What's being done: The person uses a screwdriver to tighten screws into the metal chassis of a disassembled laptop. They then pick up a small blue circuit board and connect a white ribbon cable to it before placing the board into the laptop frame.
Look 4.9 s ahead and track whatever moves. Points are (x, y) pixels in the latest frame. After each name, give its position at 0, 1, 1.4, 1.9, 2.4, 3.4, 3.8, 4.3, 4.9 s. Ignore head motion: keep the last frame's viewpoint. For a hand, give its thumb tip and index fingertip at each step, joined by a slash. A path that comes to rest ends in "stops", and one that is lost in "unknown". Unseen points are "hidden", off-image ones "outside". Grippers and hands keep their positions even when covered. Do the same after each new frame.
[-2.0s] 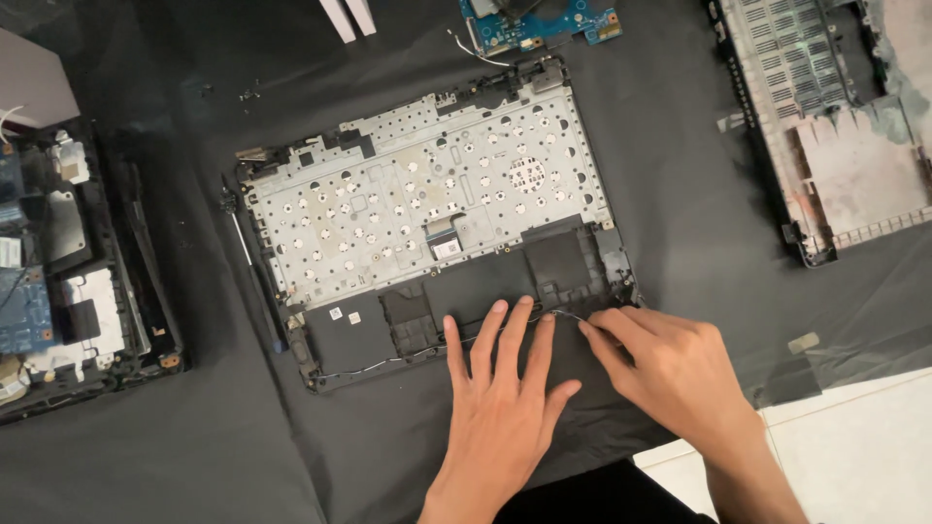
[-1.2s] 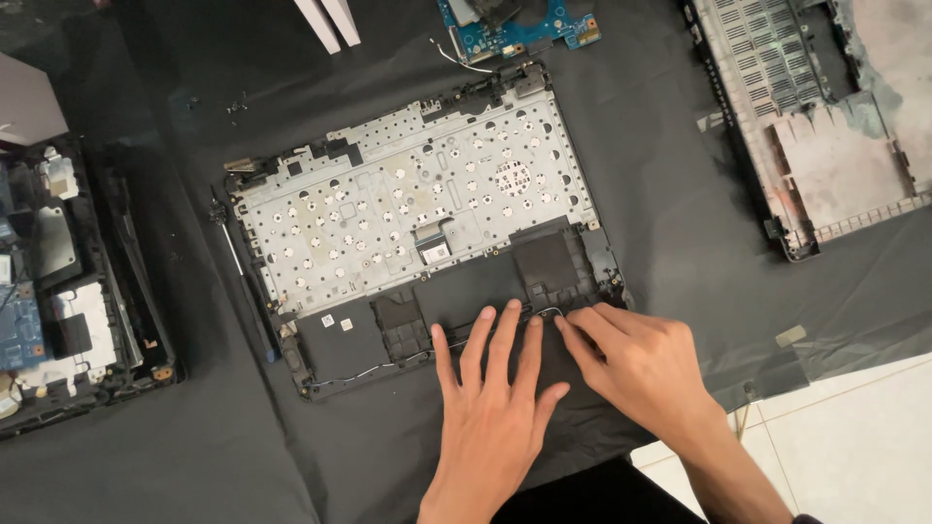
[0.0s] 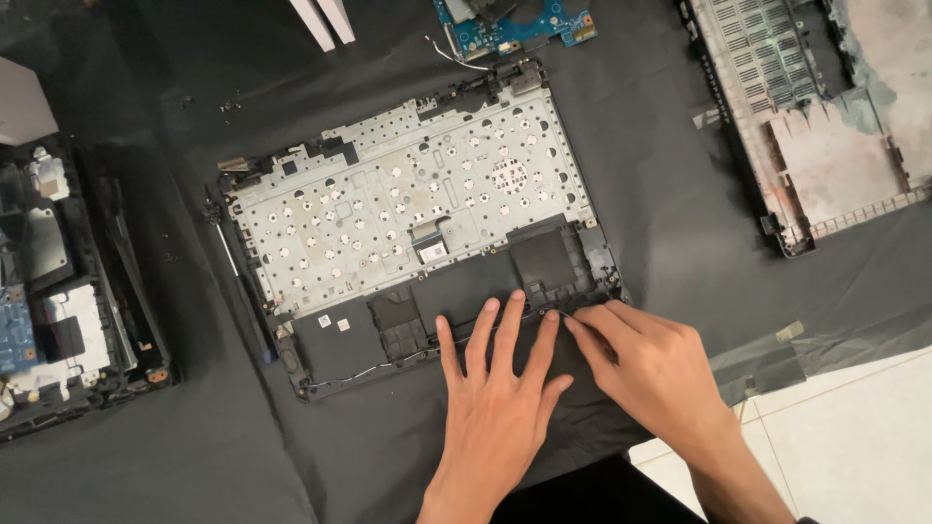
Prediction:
small black speaker module: hidden hidden hidden hidden hidden (651, 274) (636, 264) (633, 260) (627, 257)
thin black and white speaker wire: (427, 352) (426, 353) (426, 353) (428, 353) (429, 350) (453, 341) stops
left hand: (568, 379)/(551, 317) (567, 376)/(546, 314) (574, 372)/(548, 313) (571, 364)/(549, 312) (570, 362)/(558, 310) (589, 368)/(568, 308) (595, 371)/(570, 308) (608, 368)/(586, 299) (602, 371)/(584, 299)
right hand: (576, 326)/(585, 326) (572, 329)/(580, 327) (578, 326)/(584, 322) (574, 311)/(595, 326) (579, 311)/(598, 322) (639, 304)/(646, 290) (645, 295)/(644, 280) (636, 280)/(658, 284) (627, 282)/(652, 293)

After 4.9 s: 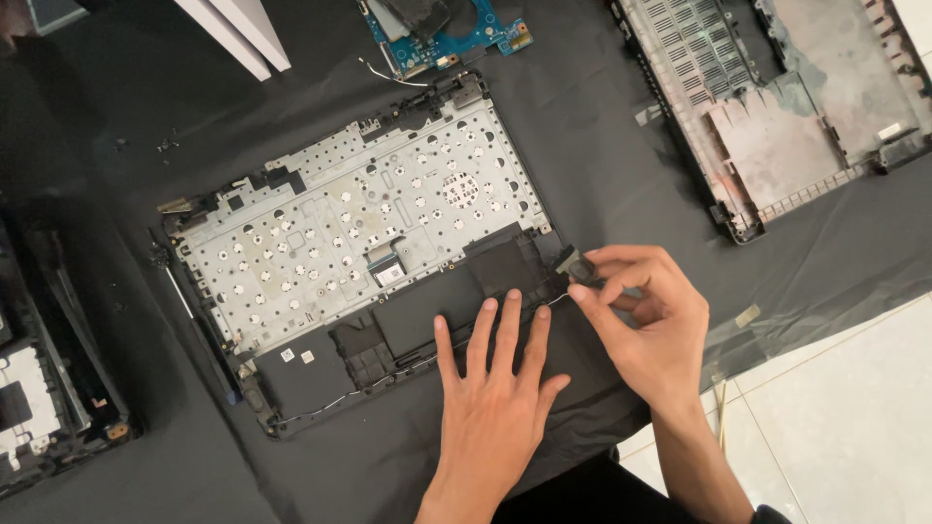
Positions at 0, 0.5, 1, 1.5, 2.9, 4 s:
small black speaker module: (577, 265) (581, 254) (584, 274) (588, 254) (565, 237) (551, 249)
right hand: (580, 290)/(604, 298) (583, 273)/(605, 263) (588, 290)/(611, 271) (580, 271)/(601, 242) (562, 261)/(562, 213) (558, 254)/(550, 223)

